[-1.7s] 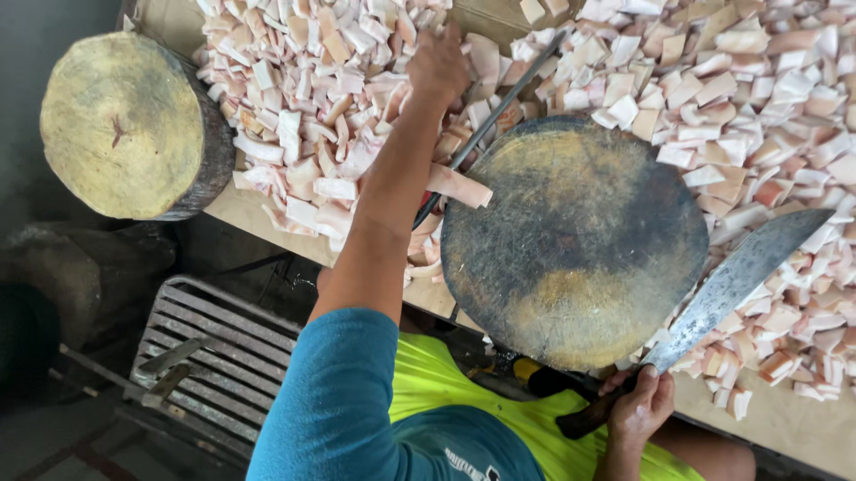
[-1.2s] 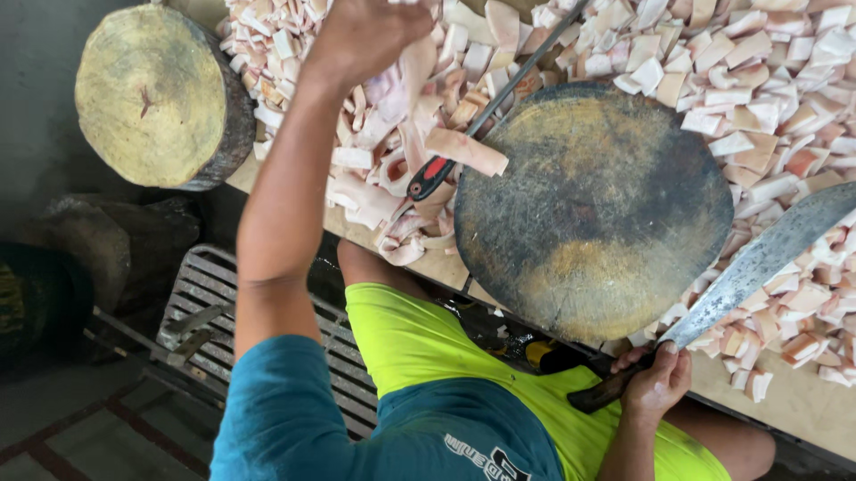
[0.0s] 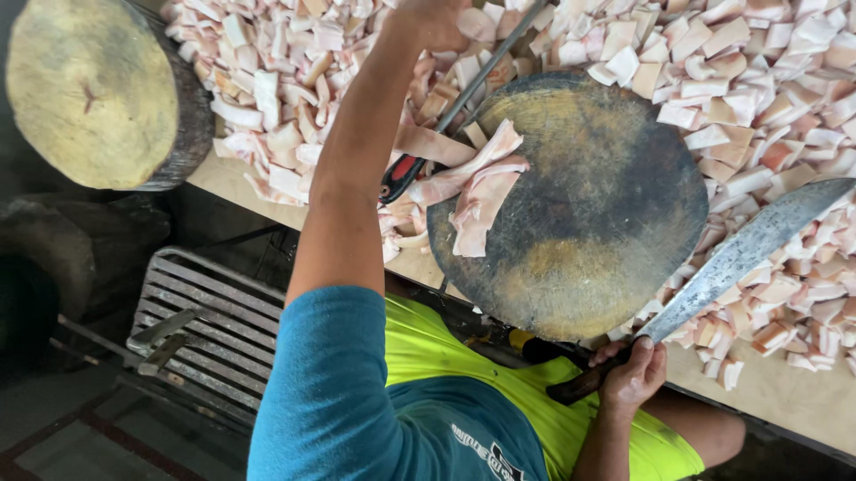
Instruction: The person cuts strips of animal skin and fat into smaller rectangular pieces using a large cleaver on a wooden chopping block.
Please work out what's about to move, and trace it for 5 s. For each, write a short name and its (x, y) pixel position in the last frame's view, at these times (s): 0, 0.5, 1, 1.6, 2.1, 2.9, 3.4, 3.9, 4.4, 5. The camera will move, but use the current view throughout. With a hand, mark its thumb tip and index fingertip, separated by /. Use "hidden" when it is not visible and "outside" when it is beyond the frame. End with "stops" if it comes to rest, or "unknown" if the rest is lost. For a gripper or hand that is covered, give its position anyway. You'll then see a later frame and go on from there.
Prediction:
large steel cleaver: (716, 274) (713, 283) (741, 314) (659, 359) (735, 357) (726, 356) (699, 354) (640, 345) (747, 320) (747, 357)
short pale skin strip: hidden hidden (425, 230) (589, 327) (600, 345) (576, 335) (568, 339) (562, 334) hidden hidden
long white skin strip: hidden (446, 57) (456, 148) (442, 203) (442, 203) (442, 203) (442, 203) (442, 203) (432, 172) (619, 263)
left hand: (467, 47)/(468, 12) (433, 70)/(423, 55) (459, 192)/(443, 163) (575, 348)/(593, 298) (576, 364)/(572, 337) (557, 357)/(571, 341) (557, 360)/(566, 346) (545, 353)/(557, 341) (466, 203)/(421, 161) (562, 296)/(592, 268)
right hand: (648, 339)/(637, 337) (650, 351)/(640, 347) (650, 393)/(649, 388) (635, 456)/(669, 432) outside outside outside outside/(650, 465) (709, 443)/(736, 418) (675, 471)/(721, 447)

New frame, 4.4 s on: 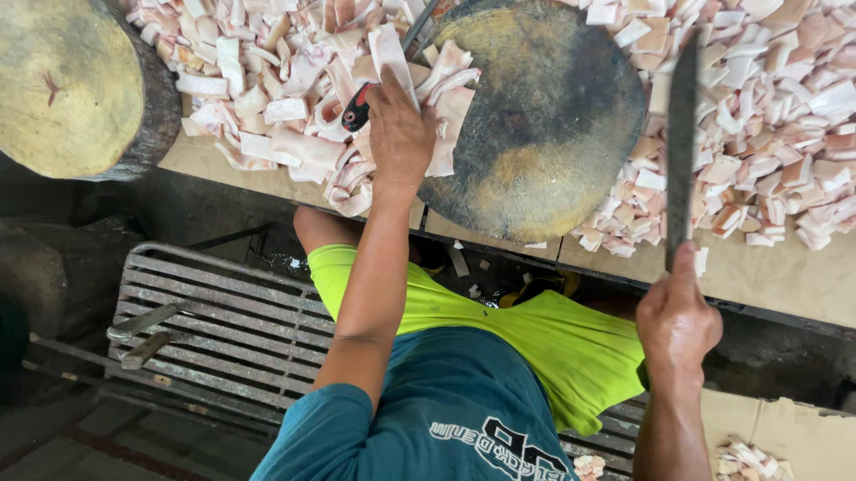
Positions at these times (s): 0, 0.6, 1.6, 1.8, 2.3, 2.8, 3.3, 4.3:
large steel cleaver: (681, 160) (688, 197) (629, 188) (615, 190) (628, 184) (653, 179) (583, 197) (574, 199)
long white skin strip: (393, 73) (559, 112) (540, 209) (537, 209) (535, 208) (535, 208) (530, 213) hidden
ragged pink skin strip: (448, 86) (448, 86) (448, 86) (448, 86) (448, 86) (448, 86) (448, 86) (437, 105)
left hand: (430, 107)/(383, 69) (521, 164)/(541, 131) (496, 247)/(505, 221) (488, 240)/(503, 222) (488, 236)/(503, 223) (493, 232)/(505, 224) (496, 233)/(506, 224) (455, 154)/(424, 100)
right hand: (667, 279)/(685, 247) (643, 314)/(678, 281) (627, 318)/(647, 289) (629, 318)/(644, 287) (630, 326)/(649, 291) (620, 326)/(643, 294) (595, 329)/(610, 295) (610, 315)/(616, 282)

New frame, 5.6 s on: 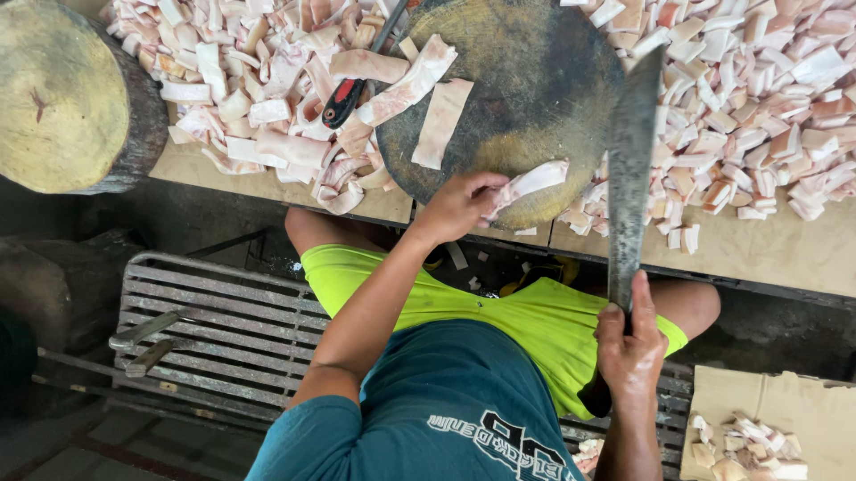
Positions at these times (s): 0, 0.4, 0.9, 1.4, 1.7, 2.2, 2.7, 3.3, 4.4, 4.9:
large steel cleaver: (629, 194) (656, 158) (575, 168) (531, 196) (595, 166) (628, 170) (594, 176) (516, 228) (699, 159) (638, 160)
ragged pink skin strip: (524, 184) (517, 184) (511, 187) (499, 193) (502, 192) (491, 192) (488, 198) (481, 202) hidden hidden
flat pinkish skin strip: (441, 123) (441, 123) (441, 123) (441, 123) (441, 123) (441, 123) (441, 123) (423, 113) (528, 180) (525, 186)
left hand: (503, 192)/(512, 179) (482, 189)/(481, 181) (482, 187)/(485, 181) (483, 190)/(487, 182) (486, 190)/(484, 183) (475, 193)/(478, 183) (476, 193)/(471, 193) (443, 169)/(438, 158) (491, 212)/(513, 195) (485, 223)/(501, 202)
right hand: (615, 307)/(643, 272) (617, 302)/(644, 273) (586, 310)/(601, 276) (568, 310)/(572, 272) (585, 311)/(603, 280) (595, 316)/(618, 290) (587, 317)/(607, 285) (558, 338)/(563, 301) (629, 306)/(662, 285) (612, 301)/(633, 273)

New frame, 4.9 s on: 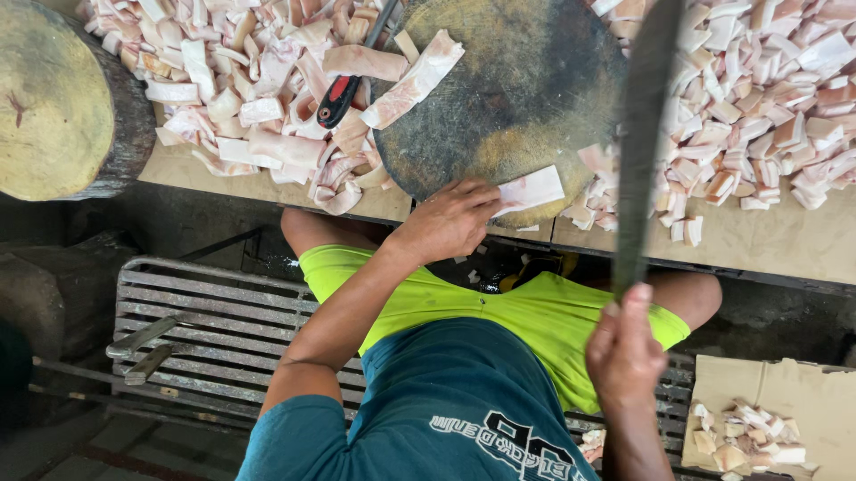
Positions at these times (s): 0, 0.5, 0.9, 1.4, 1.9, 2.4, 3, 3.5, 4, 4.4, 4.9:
large steel cleaver: (639, 160) (546, 191) (566, 177) (521, 206) (525, 218) (613, 197) (705, 171) (692, 166) (643, 160) (655, 157) (582, 160)
flat pinkish skin strip: (524, 191) (515, 196) (512, 196) (502, 200) hidden hidden hidden hidden hidden hidden hidden
long mottled skin strip: (415, 81) (415, 81) (415, 81) (415, 81) (420, 84) (487, 130) (519, 197) (516, 202) (516, 199) (523, 195) (531, 191)
left hand: (483, 225)/(499, 203) (479, 224)/(497, 206) (480, 224)/(497, 207) (479, 225)/(496, 209) (414, 127)/(392, 87) (479, 170)/(489, 145) (488, 220)/(489, 190) (487, 230)/(488, 194) (494, 221)/(497, 189) (507, 214)/(510, 186) (522, 208)/(520, 179)
right hand: (612, 303)/(635, 276) (580, 306)/(591, 270) (578, 311)/(589, 278) (562, 318)/(572, 278) (577, 320)/(578, 284) (615, 293)/(634, 259) (639, 322)/(671, 298) (633, 317)/(663, 290) (615, 308)/(626, 284) (616, 308)/(640, 279) (598, 303)/(612, 269)

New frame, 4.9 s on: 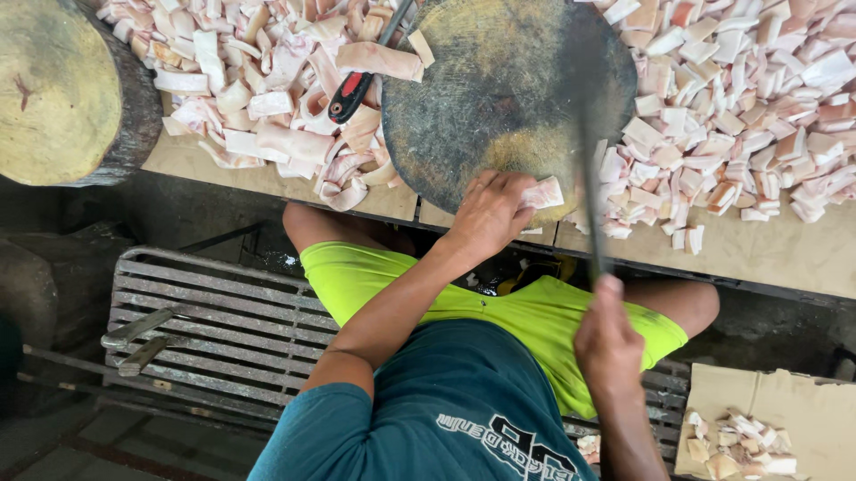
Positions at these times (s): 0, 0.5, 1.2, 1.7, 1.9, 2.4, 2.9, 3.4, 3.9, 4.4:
large steel cleaver: (588, 167) (553, 192) (560, 192) (658, 153) (663, 160) (616, 198) (572, 193) (563, 188) stops
long mottled skin strip: (538, 195) (524, 198) (506, 206) hidden hidden hidden hidden hidden hidden hidden
curved pink skin strip: (380, 60) (380, 60) (380, 60) (353, 53) (363, 22) (540, 185) (547, 197) (529, 204) (528, 206) (522, 205)
left hand: (528, 211)/(527, 183) (509, 220)/(503, 197) (504, 221)/(498, 204) (365, 63)/(371, 36) (375, 41)/(376, 14) (533, 196)/(531, 174) (536, 218)/(541, 188) (514, 225)/(518, 197) (514, 233)/(515, 212) (515, 233)/(512, 211)
right hand: (599, 308)/(615, 274) (576, 307)/(584, 268) (587, 316)/(595, 279) (653, 270)/(667, 239) (650, 281)/(669, 249) (610, 310)/(633, 277) (596, 307)/(609, 273) (596, 307)/(606, 271) stops

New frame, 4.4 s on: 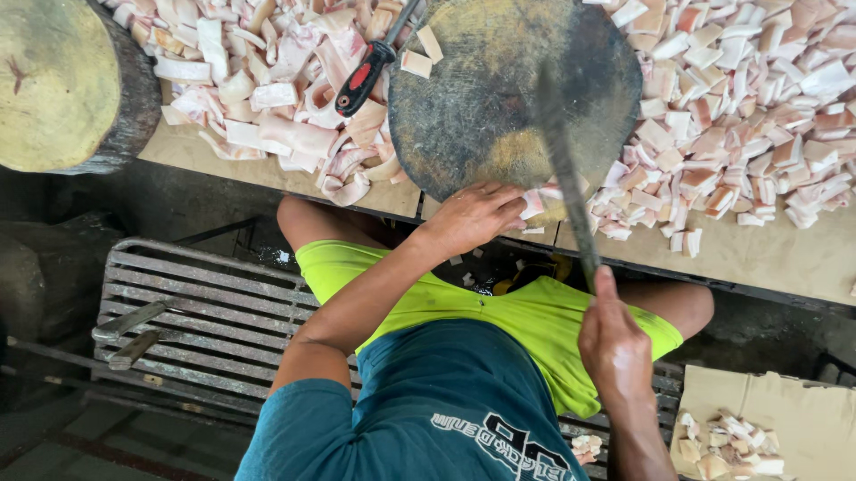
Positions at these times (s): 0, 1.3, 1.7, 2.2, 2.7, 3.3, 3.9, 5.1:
large steel cleaver: (568, 187) (640, 159) (623, 153) (631, 141) (627, 150) (613, 175) stops
white rectangular fat strip: hidden hidden hidden hidden outside (507, 124) (496, 150) (461, 51)
pointed white fat strip: hidden hidden hidden hidden outside (502, 165) (518, 172) (494, 122)
narrow pale fat strip: hidden hidden hidden hidden hidden (437, 91) hidden (438, 115)
left hand: (520, 232)/(518, 210) (326, 41)/outside outside outside outside (433, 88)/(435, 49) (471, 147)/(476, 129) (479, 75)/(472, 61)
right hand: (596, 308)/(607, 275) (634, 273)/(656, 243) (610, 253)/(634, 223) (602, 237)/(628, 208) (602, 251)/(630, 218) (601, 266)/(623, 226) stops

